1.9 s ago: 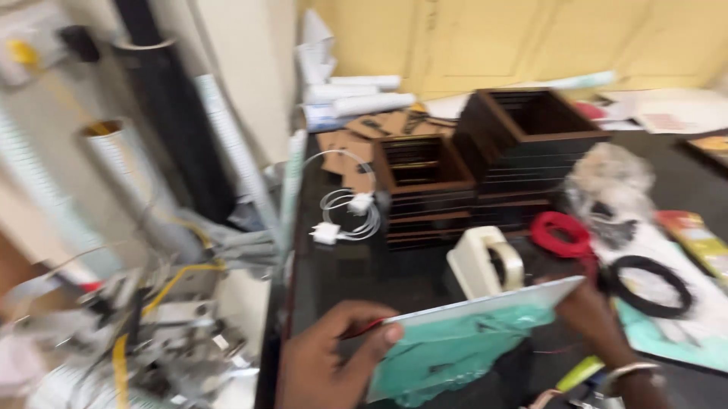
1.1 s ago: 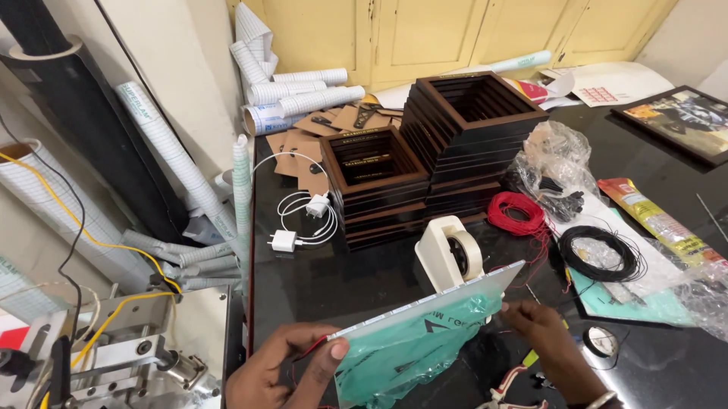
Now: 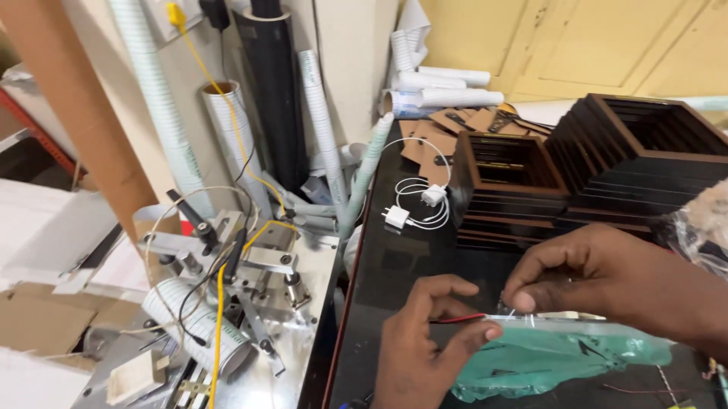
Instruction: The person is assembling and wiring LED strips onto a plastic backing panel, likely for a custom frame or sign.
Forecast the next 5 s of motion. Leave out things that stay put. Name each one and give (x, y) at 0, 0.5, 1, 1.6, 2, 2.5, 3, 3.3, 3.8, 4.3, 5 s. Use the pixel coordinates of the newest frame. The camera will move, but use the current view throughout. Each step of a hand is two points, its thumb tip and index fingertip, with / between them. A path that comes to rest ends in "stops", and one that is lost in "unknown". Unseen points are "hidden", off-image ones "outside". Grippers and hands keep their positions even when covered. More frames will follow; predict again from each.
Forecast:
white panel with green film and wires: (552, 354) (553, 351) (554, 353) (553, 354) (553, 353) (553, 354) (553, 354) (548, 352) (534, 355) (533, 359) (538, 364)
piece of clear tape: (514, 312) (488, 308) (490, 309) (491, 312) (489, 309) (488, 308) (488, 306) hidden hidden hidden hidden
left hand: (494, 322)/(466, 290) (491, 326)/(469, 300) (493, 330)/(475, 311) (494, 330)/(485, 321) (493, 329)/(481, 310) (494, 329)/(484, 320) (493, 329)/(485, 321) (489, 327)/(480, 318) (485, 325)/(478, 313) (495, 332)/(480, 312) (485, 322)/(474, 314)
right hand: (521, 303)/(514, 304) (504, 304)/(500, 311) (506, 306)/(502, 312) (506, 311)/(503, 314) (504, 310)/(501, 314) (504, 309)/(502, 316) (503, 310)/(500, 314) (505, 298)/(496, 284) (507, 329)/(501, 312) (524, 338)/(515, 328) (511, 330)/(510, 322)

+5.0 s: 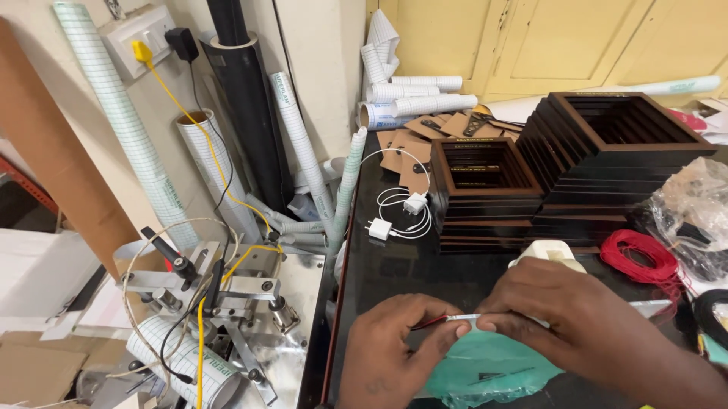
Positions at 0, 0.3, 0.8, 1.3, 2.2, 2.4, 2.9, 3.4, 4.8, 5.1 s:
white panel with green film and wires: (518, 364) (513, 356) (536, 349) (526, 337) (539, 361) (545, 362) (542, 358) (544, 359) (539, 373) (526, 370)
piece of clear tape: hidden hidden hidden hidden (556, 315) (538, 318) (547, 317) hidden hidden hidden
left hand: (461, 327)/(451, 319) (453, 322)/(446, 316) (464, 322)/(455, 308) (484, 304)/(473, 287) (514, 326)/(515, 297) (520, 333)/(516, 288) (511, 335)/(521, 315) (511, 345)/(519, 332) (528, 335)/(513, 331) (496, 356)/(481, 327)
right hand: (490, 332)/(491, 323) (581, 298)/(564, 281) (606, 330)/(596, 333) (591, 349)/(587, 363) (579, 306)/(574, 307) (548, 319)/(547, 312) (549, 316)/(536, 312) (559, 321)/(530, 286) (556, 343)/(551, 320) (593, 345)/(585, 310)

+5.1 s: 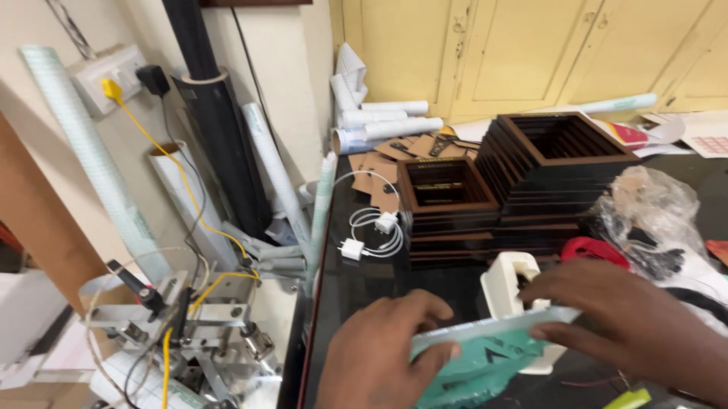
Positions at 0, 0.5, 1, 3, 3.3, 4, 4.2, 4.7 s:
white panel with green film and wires: (480, 358) (467, 338) (474, 348) (494, 341) (509, 325) (454, 335) (438, 337) (415, 335)
left hand: (449, 346)/(435, 320) (403, 327)/(395, 324) (404, 343)/(396, 333) (378, 388)/(381, 359) (377, 391)/(373, 370) (345, 371)/(341, 360) (340, 368)/(338, 358) (352, 365)/(347, 352)
right hand: (541, 330)/(534, 299) (558, 335)/(559, 328) (519, 345)/(528, 313) unknown

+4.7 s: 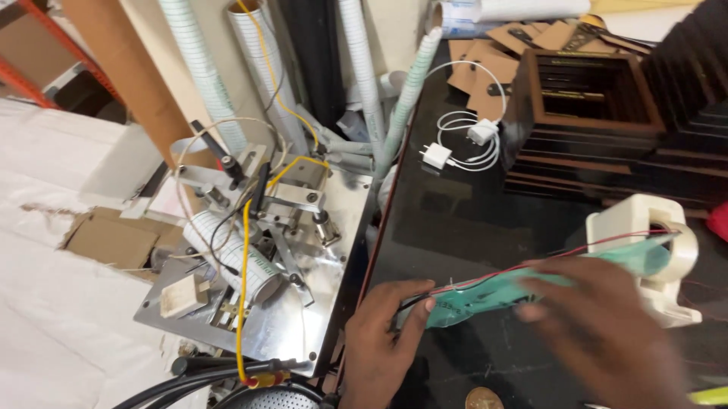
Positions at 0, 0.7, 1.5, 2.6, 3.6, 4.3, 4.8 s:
white panel with green film and wires: (518, 290) (565, 283) (568, 286) (556, 283) (554, 291) stops
left hand: (431, 300)/(427, 285) (437, 309)/(432, 292) (435, 299)/(432, 289) (436, 302)/(433, 290) (439, 300)/(451, 294) (444, 306)/(440, 294) (442, 300)/(443, 294)
right hand: (558, 313)/(548, 272) (477, 310)/(477, 292) (469, 310)/(477, 301) (466, 294)/(477, 296) (465, 301)/(474, 306) (459, 302)/(468, 293) (460, 300)/(465, 287)

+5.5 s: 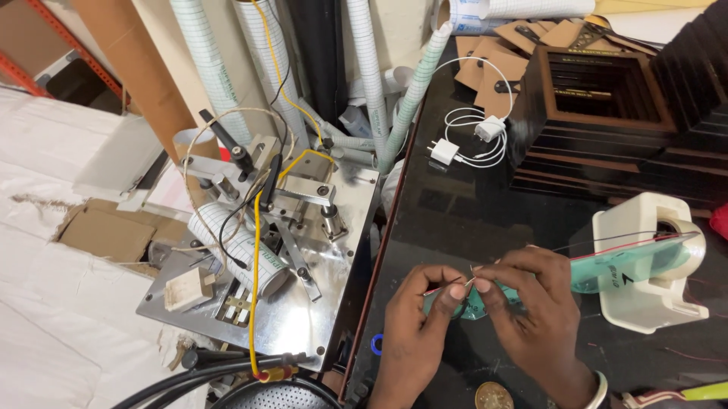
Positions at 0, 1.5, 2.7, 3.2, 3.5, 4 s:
white panel with green film and wires: (577, 274) (537, 280) (516, 252) (515, 252) (518, 252) (528, 255)
left hand: (461, 284)/(462, 282) (478, 340)/(472, 337) (516, 353)/(497, 341) (521, 356)/(498, 341) (522, 358)/(499, 344) (528, 339)/(500, 300)
right hand: (475, 283)/(484, 270) (572, 258)/(580, 240) (523, 354)/(531, 329) (519, 357)/(527, 328) (522, 353)/(530, 332) (524, 346)/(540, 346)

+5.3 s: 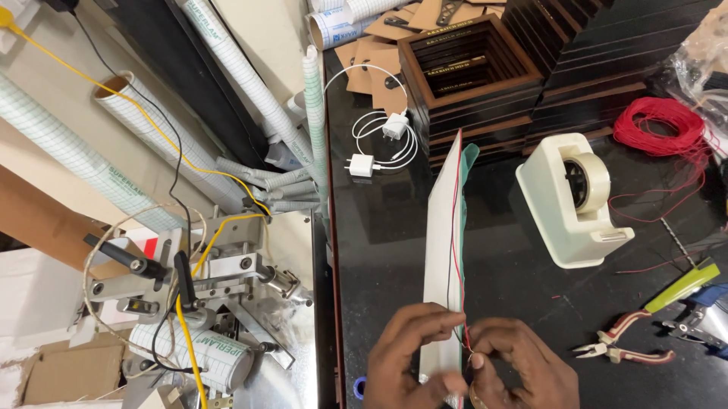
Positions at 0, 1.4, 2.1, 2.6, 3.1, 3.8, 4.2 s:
white panel with green film and wires: (446, 261) (464, 271) (498, 247) (496, 243) (487, 239) (494, 254) (494, 246)
small round golden tin: (488, 397) (488, 397) (488, 397) (472, 377) (388, 323) (392, 313) (392, 313)
left hand: (458, 356)/(455, 319) (496, 333)/(522, 306) (488, 305)/(483, 252) (471, 404)/(458, 335) (399, 338)/(374, 294) (595, 391)/(567, 319) (595, 393)/(569, 326)
right hand: (476, 349)/(481, 350) (530, 356)/(533, 349) (578, 278)/(574, 277) (593, 263)/(585, 260) (581, 282)/(579, 279) (590, 354)/(598, 356) (594, 359)/(606, 347)

